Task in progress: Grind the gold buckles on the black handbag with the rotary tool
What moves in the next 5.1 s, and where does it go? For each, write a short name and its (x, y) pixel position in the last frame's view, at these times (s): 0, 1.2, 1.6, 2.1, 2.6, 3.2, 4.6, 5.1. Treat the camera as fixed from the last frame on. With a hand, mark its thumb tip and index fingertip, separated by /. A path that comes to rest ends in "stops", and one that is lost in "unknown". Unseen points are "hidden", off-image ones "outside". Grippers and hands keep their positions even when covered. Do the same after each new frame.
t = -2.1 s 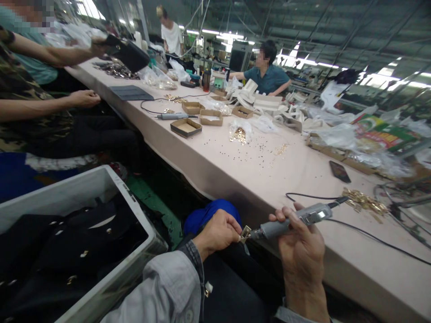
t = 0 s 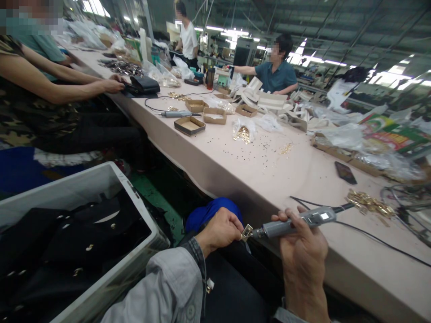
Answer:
gray corded rotary tool: (295, 223) (299, 226) (300, 226) (304, 229) (307, 231) (306, 232) (355, 289) (357, 322)
black handbag with gold buckles: (232, 291) (232, 291) (233, 292) (233, 292) (234, 293) (236, 294) (231, 309) hidden
left hand: (240, 239)/(243, 235) (243, 241)/(245, 236) (243, 242)/(245, 237) (244, 241)/(245, 237) (244, 241)/(245, 237) (244, 241)/(246, 238) (251, 243)/(243, 252) unknown
right hand: (292, 212)/(300, 207) (292, 214)/(304, 208) (294, 215)/(305, 209) (299, 219)/(311, 212) (298, 220)/(311, 213) (282, 223)/(306, 212) (347, 282)/(353, 263) (355, 290)/(347, 287)

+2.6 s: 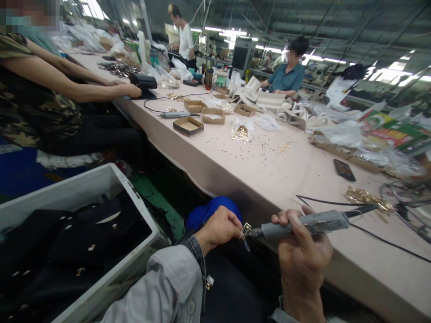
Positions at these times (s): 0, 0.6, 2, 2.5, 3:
gray corded rotary tool: (302, 226) (300, 227) (348, 282) (353, 316) (333, 311)
black handbag with gold buckles: (232, 288) (234, 290) (229, 303) outside hidden
left hand: (242, 238)/(243, 234) (242, 238)/(244, 235) (248, 239)/(240, 248) unknown
right hand: (293, 216)/(305, 209) (277, 218)/(300, 208) (340, 275)/(348, 257) (351, 284)/(343, 282) (332, 287)/(329, 284)

